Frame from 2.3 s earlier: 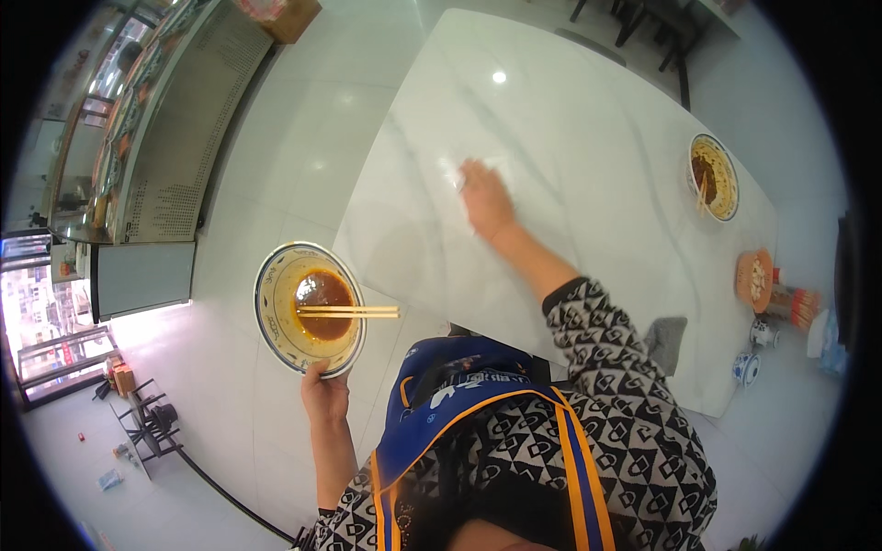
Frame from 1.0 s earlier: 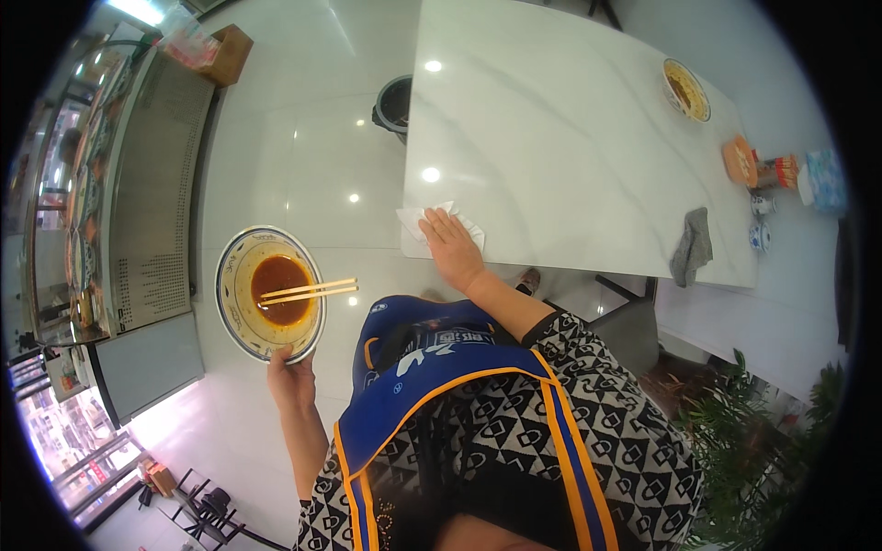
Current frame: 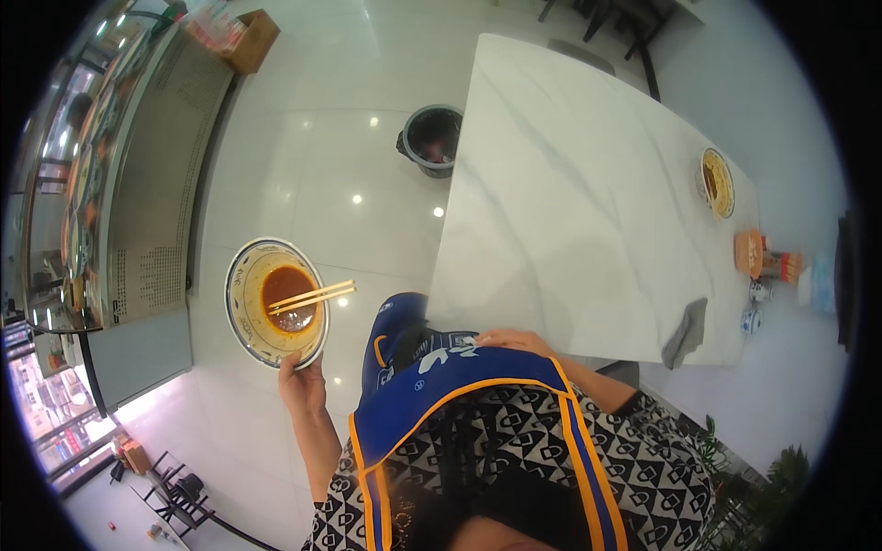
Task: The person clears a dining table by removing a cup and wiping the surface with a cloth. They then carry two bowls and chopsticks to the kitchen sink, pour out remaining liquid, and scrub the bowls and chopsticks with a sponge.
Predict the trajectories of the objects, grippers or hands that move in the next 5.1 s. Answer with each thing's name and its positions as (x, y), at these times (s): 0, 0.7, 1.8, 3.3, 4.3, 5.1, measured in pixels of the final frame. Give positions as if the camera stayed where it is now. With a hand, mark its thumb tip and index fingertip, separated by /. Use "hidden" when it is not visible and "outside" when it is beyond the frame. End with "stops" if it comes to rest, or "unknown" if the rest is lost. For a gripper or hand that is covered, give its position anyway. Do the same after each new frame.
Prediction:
blue-patterned bowl: (277, 304) (266, 244) (423, 206) (523, 197) (519, 235) (530, 251)
blue-patterned bowl: (717, 182) (717, 182) (717, 182) (706, 194) (584, 245) (553, 331)
pair of wooden chopsticks: (311, 298) (300, 249) (447, 227) (544, 204) (542, 273) (567, 303)
pair of wooden chopsticks: (714, 198) (714, 198) (714, 198) (688, 208) (568, 287) (506, 341)
white paper napkin: (461, 239) (427, 148) hidden hidden hidden hidden
left hand: (295, 354)/(292, 336) (266, 294)/(268, 276) (408, 254)/(409, 235) (517, 236)/(513, 223) (482, 279)/(497, 256) (492, 282)/(501, 262)
right hand: (495, 350)/(480, 335) (430, 128)/(435, 149) (620, 262)/(615, 256) (692, 215)/(687, 210) (593, 277)/(590, 259) (573, 332)/(575, 313)

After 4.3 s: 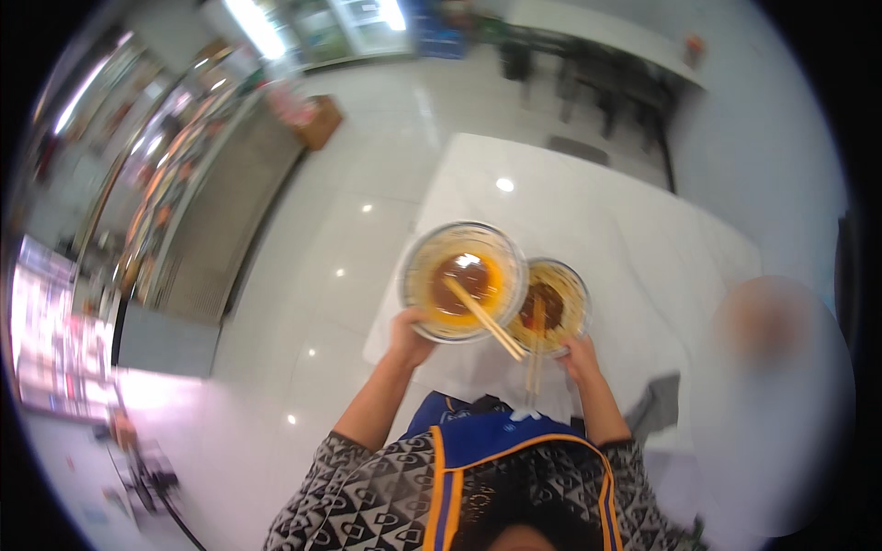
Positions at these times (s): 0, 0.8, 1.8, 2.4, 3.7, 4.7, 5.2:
blue-patterned bowl: (463, 281) (470, 294) (464, 320) (433, 314) (420, 306) (439, 302) (426, 313)
blue-patterned bowl: (547, 304) (468, 363) stops
pair of wooden chopsticks: (485, 318) (484, 331) (495, 314) (503, 337) (480, 310) (500, 341) (503, 356)
pair of wooden chopsticks: (536, 351) (445, 384) stops
left hand: (423, 315)/(443, 300) (429, 317)/(445, 304) (439, 330)/(441, 303) (410, 322)/(393, 282) (376, 298)/(384, 280) (422, 328)/(400, 283) (395, 327)/(389, 284)
right hand: (561, 340)/(561, 324) (494, 363)/(492, 341) (530, 305)/(523, 299) (536, 328)/(523, 326) (509, 294)/(491, 300) (524, 333)/(511, 332) (516, 342)/(505, 341)

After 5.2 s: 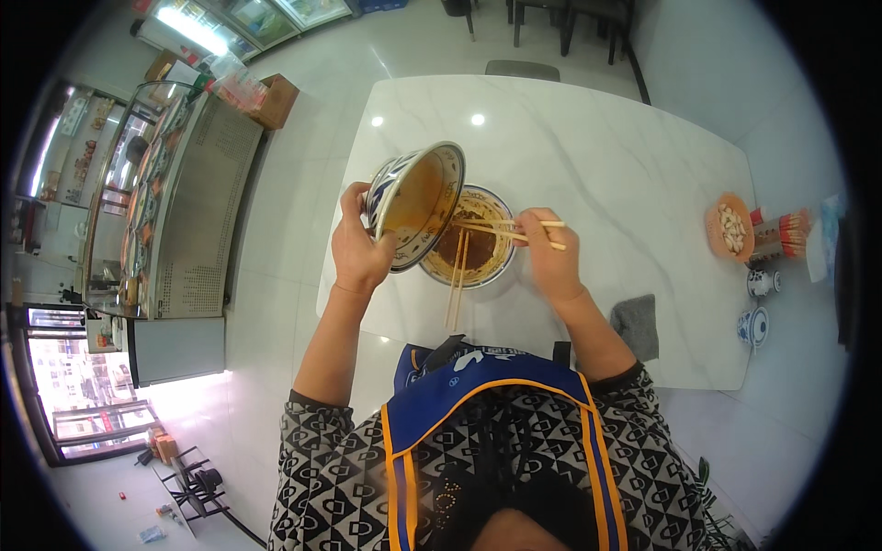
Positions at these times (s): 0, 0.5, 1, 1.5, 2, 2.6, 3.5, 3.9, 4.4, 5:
blue-patterned bowl: (412, 205) (411, 205) (412, 207) (412, 206) (414, 209) (410, 205) (350, 271) (361, 274) (386, 284) (379, 290)
blue-patterned bowl: (470, 241) (470, 241) (470, 241) (470, 241) (470, 241) (470, 241) (462, 247) (405, 254) (388, 282) (366, 278)
pair of wooden chopsticks: (507, 231) (490, 230) (499, 231) (502, 233) (486, 243) (493, 246) (515, 249) (474, 247) (434, 260) (396, 236)
pair of wooden chopsticks: (458, 280) (458, 280) (458, 280) (458, 280) (458, 280) (458, 280) (463, 288) (416, 314) (384, 322) (368, 327)
left hand: (384, 229)/(366, 186) (379, 231)/(362, 190) (381, 229)/(365, 190) (385, 229)/(367, 191) (385, 232)/(369, 194) (380, 227)/(363, 191) (334, 303)/(336, 285) (363, 303)/(369, 289) (361, 294)/(375, 289) (362, 312)/(370, 301)
right hand: (516, 213)/(505, 216) (513, 220)/(503, 222) (522, 208)/(509, 214) (530, 214)/(517, 220) (525, 220)/(512, 229) (528, 230)/(516, 234) (493, 273)/(494, 257) (447, 283)/(453, 266) (421, 300)/(429, 295) (705, 254)/(704, 258)

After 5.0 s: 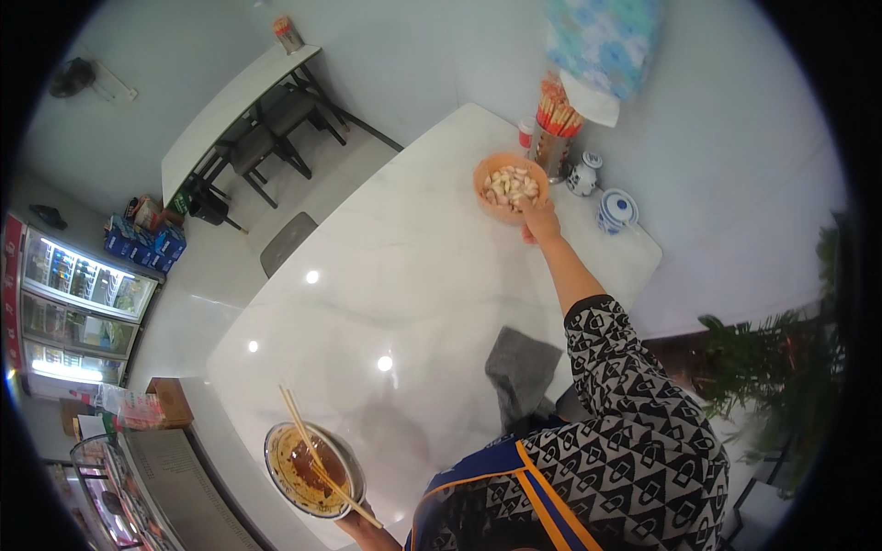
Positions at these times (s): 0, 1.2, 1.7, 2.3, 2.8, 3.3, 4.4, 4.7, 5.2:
blue-patterned bowl: (325, 471) (333, 495) (344, 514) (361, 529) (329, 521) (325, 475) (332, 526) (351, 545) outside
blue-patterned bowl: (310, 470) (318, 498) (331, 521) (353, 539) (313, 529) (309, 477) (327, 530) outside outside
pair of wooden chopsticks: (302, 427) (303, 456) (309, 480) (315, 505) (277, 491) (284, 437) (299, 497) (316, 528) (305, 544)
pair of wooden chopsticks: (347, 496) (356, 523) (374, 544) outside outside (348, 507) (363, 543) outside outside
gray cleaning cloth: (522, 373) (528, 325) (404, 353) (352, 280) (475, 341) (531, 275) (457, 309) (365, 286) (335, 449)
orange bowl of garlic: (510, 187) (463, 137) stops
left hand: (327, 495)/(328, 481) (336, 519)/(334, 504) (348, 540)/(346, 526) outside/(365, 540) (337, 544)/(333, 528) (327, 504)/(323, 488) outside/(342, 540) outside outside
right hand: (527, 207)/(531, 207) (519, 333)/(513, 307) (405, 356)/(393, 338) (352, 289)/(343, 270) (477, 351)/(458, 343) (529, 273)/(532, 251) (441, 306)/(445, 281) (353, 286)/(348, 264) (346, 454)/(334, 456)

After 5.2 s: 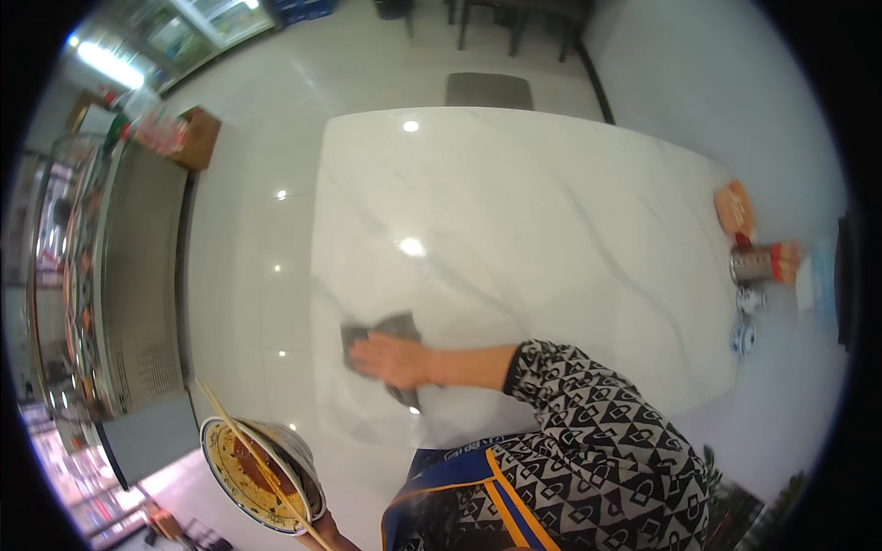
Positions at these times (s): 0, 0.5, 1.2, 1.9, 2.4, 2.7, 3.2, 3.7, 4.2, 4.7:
blue-patterned bowl: (273, 471) (263, 441) (273, 443) (246, 443) hidden hidden hidden hidden hidden hidden
blue-patterned bowl: (256, 475) (246, 441) (257, 445) (228, 443) hidden hidden hidden hidden hidden hidden
pair of wooden chopsticks: (229, 420) (225, 386) (240, 387) (216, 382) hidden hidden hidden hidden hidden hidden
pair of wooden chopsticks: (296, 514) (285, 495) (309, 507) (266, 496) hidden hidden hidden hidden hidden hidden
gray cleaning cloth: (384, 355) (522, 178) (567, 184) (357, 346) (458, 351) (593, 268) (463, 243) (384, 312) (429, 321) (442, 297)
left hand: (284, 508)/(283, 490) (270, 478)/(273, 460) (271, 485)/(275, 467) (235, 478)/(243, 463) unknown
right hand: (379, 362)/(361, 353) (506, 172)/(507, 153) (551, 168)/(556, 150) (356, 363)/(330, 352) (455, 339)/(439, 332) (594, 265)/(594, 252) (444, 257)/(440, 235) (372, 334)/(359, 333) (418, 318)/(415, 310) (429, 274)/(417, 275)

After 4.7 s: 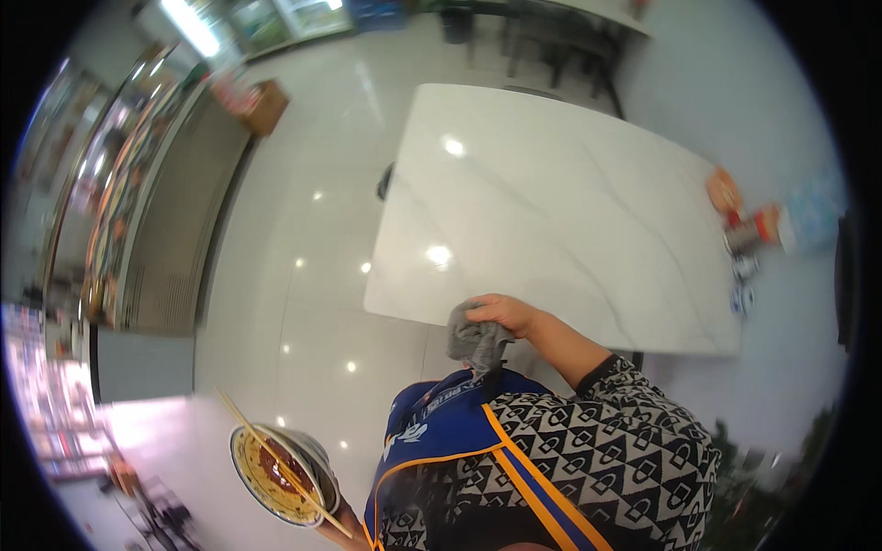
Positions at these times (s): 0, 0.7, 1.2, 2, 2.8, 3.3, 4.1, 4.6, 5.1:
blue-patterned bowl: hidden outside outside outside outside (509, 545) (629, 512) (704, 478) (742, 440)
blue-patterned bowl: hidden outside outside outside outside (511, 544) (630, 510) (706, 476) (744, 438)
pair of wooden chopsticks: hidden outside outside outside outside outside (654, 509) (719, 477) (752, 439)
pair of wooden chopsticks: hidden outside outside (411, 550) (429, 550) (478, 550) (604, 525) (684, 493) (729, 453)
gray cleaning cloth: (477, 339) (355, 436) (273, 433) outside outside outside outside outside (695, 528)
right hand: (468, 316)/(454, 314) (335, 424)/(337, 436) (251, 433)/(262, 440) outside outside outside outside outside (695, 537)/(693, 533)

